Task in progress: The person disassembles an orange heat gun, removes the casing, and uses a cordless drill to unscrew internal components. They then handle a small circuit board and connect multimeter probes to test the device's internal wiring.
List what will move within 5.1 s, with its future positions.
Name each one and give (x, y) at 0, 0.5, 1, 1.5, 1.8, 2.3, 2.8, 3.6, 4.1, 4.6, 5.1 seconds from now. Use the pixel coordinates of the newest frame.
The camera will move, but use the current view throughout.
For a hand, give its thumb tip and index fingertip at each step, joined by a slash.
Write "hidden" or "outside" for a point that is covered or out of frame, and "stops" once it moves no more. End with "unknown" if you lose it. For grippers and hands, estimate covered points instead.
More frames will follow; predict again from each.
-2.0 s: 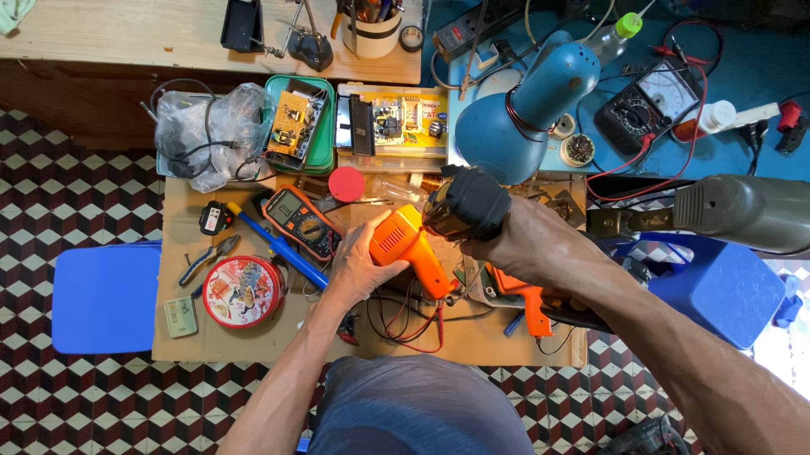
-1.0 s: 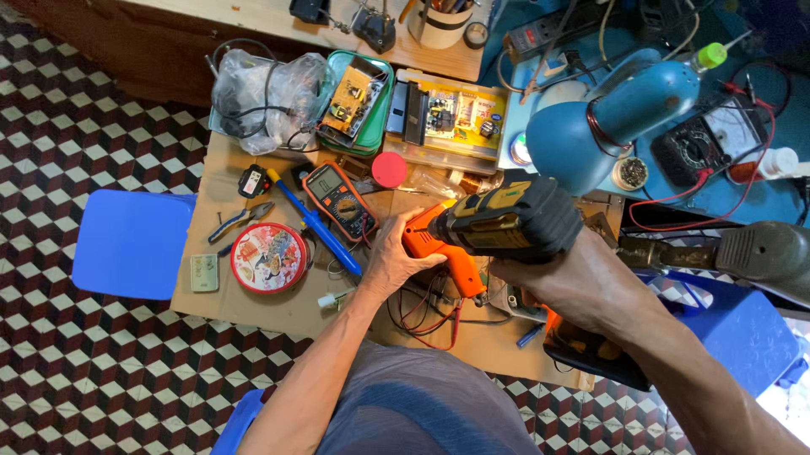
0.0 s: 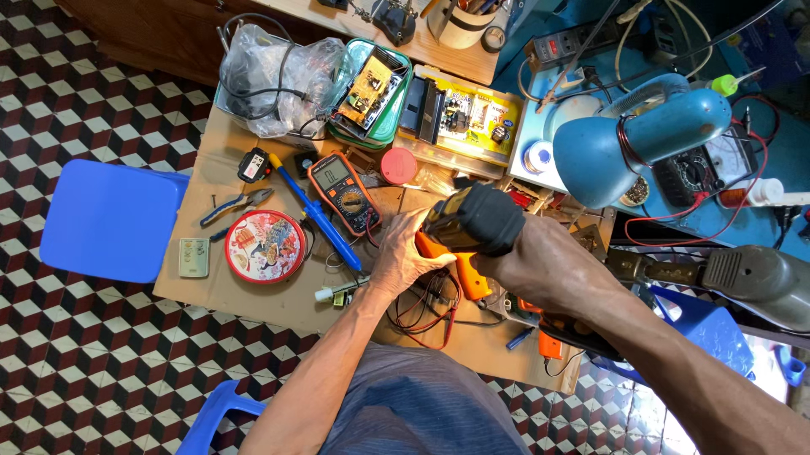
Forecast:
black and yellow cordless drill: (481, 222) (472, 218) (475, 218) (473, 218) (469, 213) (468, 216) (478, 215) (479, 215) (548, 248) (602, 323) (572, 314)
orange heat gun body: (451, 257) (453, 254) (452, 254) (451, 255) (450, 252) (449, 253) (452, 250) (451, 251) (452, 240) (452, 240) (446, 238)
orange casing half: (448, 254) (450, 252) (449, 250) (449, 251) (447, 249) (447, 249) (449, 246) (449, 247) (450, 233) stops
left hand: (453, 260)/(432, 206) (455, 258)/(431, 207) (457, 258)/(430, 204) (457, 258)/(429, 203) (454, 253)/(423, 217) (454, 253)/(427, 215) (455, 255)/(424, 211) (455, 254)/(427, 211) (455, 254)/(436, 202) (433, 277)/(420, 261) (465, 257)/(470, 262)
right hand: (475, 254)/(474, 236) (472, 252)/(488, 237) (469, 252)/(488, 237) (468, 252)/(481, 230) (473, 253)/(485, 234) (470, 254)/(484, 233) (464, 251)/(478, 231) (464, 255)/(482, 231) (508, 282)/(515, 231) (569, 349)/(571, 323) (541, 340)/(556, 346)

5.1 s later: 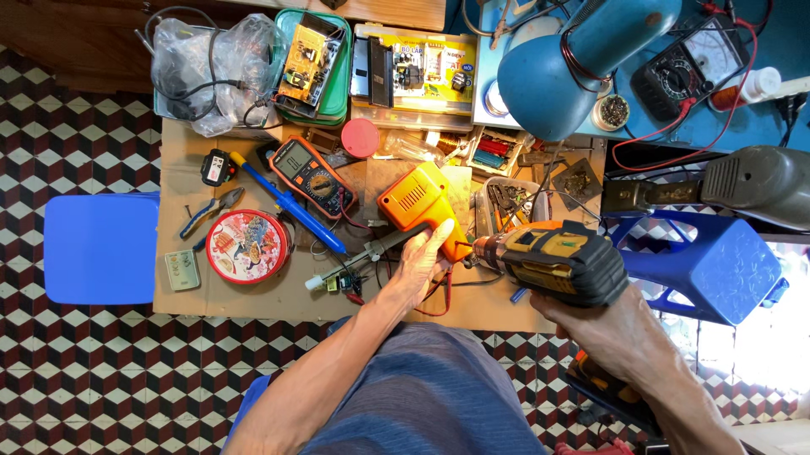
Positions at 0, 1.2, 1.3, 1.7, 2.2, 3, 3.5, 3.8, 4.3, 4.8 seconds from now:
black and yellow cordless drill: (559, 265) (539, 259) (538, 261) (538, 263) (535, 262) (544, 265) (544, 267) (560, 270) (714, 396) (582, 402)
orange heat gun body: (423, 209) (420, 207) (420, 206) (420, 207) (419, 207) (422, 207) (421, 208) (422, 207) (425, 212) (445, 214)
orange casing half: (421, 203) (419, 202) (419, 201) (419, 202) (418, 202) (421, 203) (420, 204) (421, 203) (425, 206) (447, 209)
right hand: (528, 299)/(548, 302) (503, 289)/(492, 249) (503, 291)/(489, 248) (502, 291)/(496, 256) (497, 289)/(491, 251) (502, 294)/(502, 260) (506, 295)/(501, 256) (520, 301)/(531, 269) (667, 383)/(668, 363) (563, 393)/(556, 379)

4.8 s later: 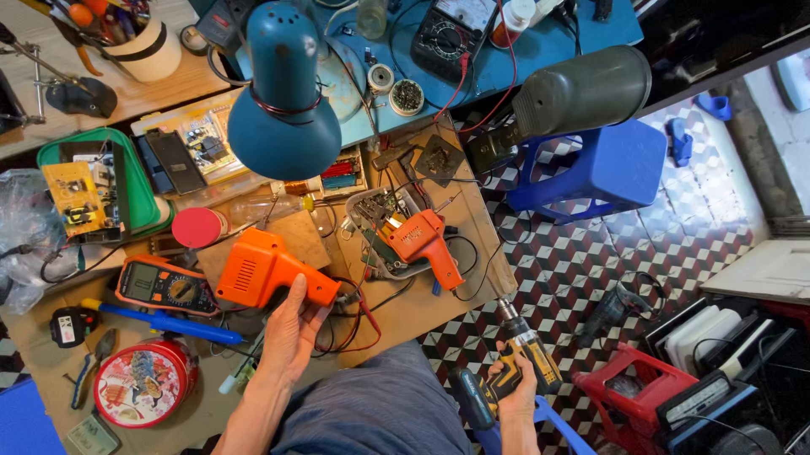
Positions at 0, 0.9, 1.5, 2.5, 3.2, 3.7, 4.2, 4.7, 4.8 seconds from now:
black and yellow cordless drill: (521, 361) (472, 268) stops
orange heat gun body: (270, 274) (253, 288) (272, 270) stops
orange casing half: (267, 269) (249, 284) (269, 266) stops
left hand: (296, 283)/(315, 279) (263, 308)/(290, 297) (206, 374)/(213, 360) (146, 369)/(142, 370) (145, 408)/(140, 408) (166, 373)/(163, 377) (231, 388)/(228, 378) (295, 356)/(295, 342) (265, 358)/(267, 347)
right hand: (518, 353)/(510, 341) (485, 287)/(485, 287) (310, 328)/(306, 325) (308, 321)/(309, 314) (306, 330)/(309, 321) (295, 360)/(296, 347) (292, 338)/(274, 349) (420, 222)/(410, 225) (412, 211)/(406, 202)

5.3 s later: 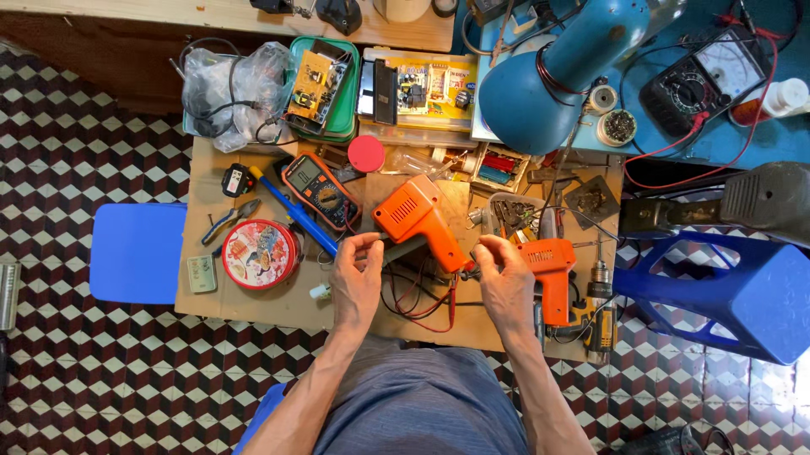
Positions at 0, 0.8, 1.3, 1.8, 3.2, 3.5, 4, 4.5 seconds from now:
left hand: (377, 244)/(373, 239) (406, 247)/(380, 198) (405, 244)/(375, 199) (412, 245)/(377, 203) (409, 244)/(378, 196) (410, 242)/(380, 195) (413, 243)/(384, 195) (428, 246)/(398, 188)
right hand: (481, 246)/(480, 238) (423, 242)/(447, 212) (418, 251)/(446, 202) (419, 242)/(395, 189) (437, 268)/(461, 240) (439, 268)/(463, 240) (440, 269)/(467, 243) (445, 269)/(469, 242)

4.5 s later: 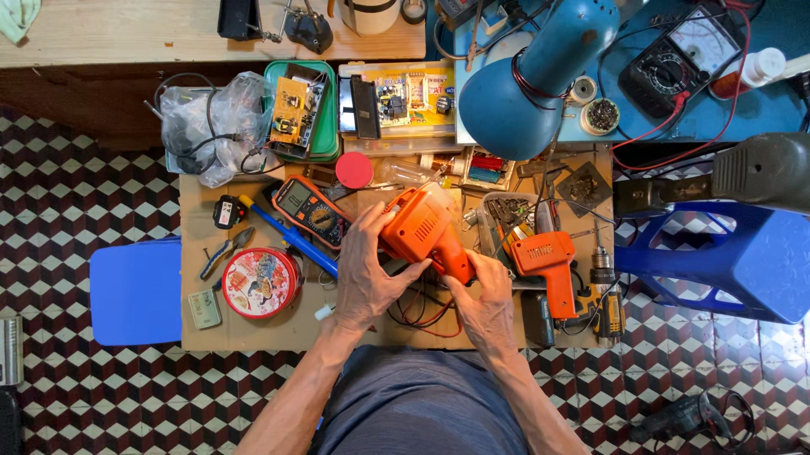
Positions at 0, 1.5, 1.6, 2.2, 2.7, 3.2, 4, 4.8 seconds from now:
orange casing half: (425, 230) (505, 244) (504, 244) (487, 242) (436, 246) (403, 252) (337, 303) (330, 311)
left hand: (428, 262)/(390, 210) (407, 265)/(413, 266) (407, 265)/(414, 266) (372, 221)/(388, 214) (399, 220)/(421, 213) (360, 231)/(383, 219) (295, 308)/(310, 300) (298, 341)/(307, 322)
right hand: (448, 281)/(468, 250) (512, 299)/(534, 279) (510, 299)/(534, 278) (504, 303)/(529, 277) (473, 302)/(496, 265) (470, 281)/(468, 263) (396, 315)/(394, 299) (382, 321)/(378, 307)

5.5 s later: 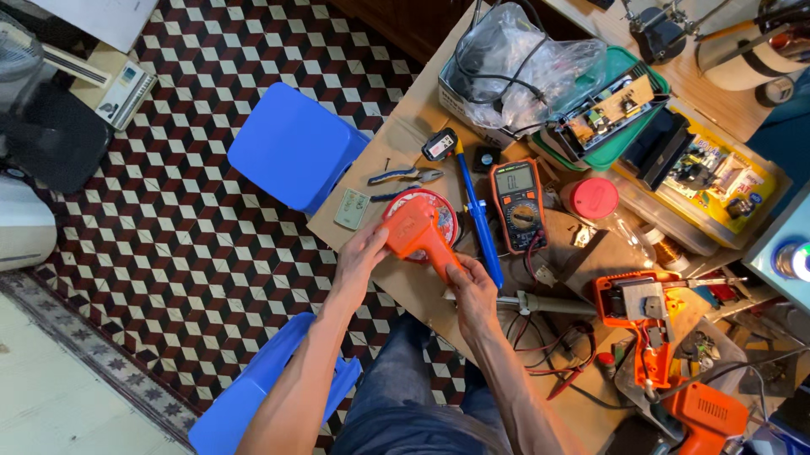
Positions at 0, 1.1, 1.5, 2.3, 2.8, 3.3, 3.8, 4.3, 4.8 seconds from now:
orange casing half: (420, 234) (413, 215) stops
left hand: (380, 231)/(387, 220) (380, 212)/(377, 203) (360, 201)/(352, 191) (599, 338)/(593, 328) (599, 332)/(592, 329) (601, 326)/(598, 324) (625, 333)/(620, 333) stops
right hand: (450, 267)/(452, 256) (452, 249)/(456, 244) (476, 317)/(474, 308) (699, 405)/(700, 397) (654, 358)/(671, 352) (637, 343)/(656, 338) (654, 334)/(646, 328) (648, 331)/(636, 329) (647, 333)/(635, 333)

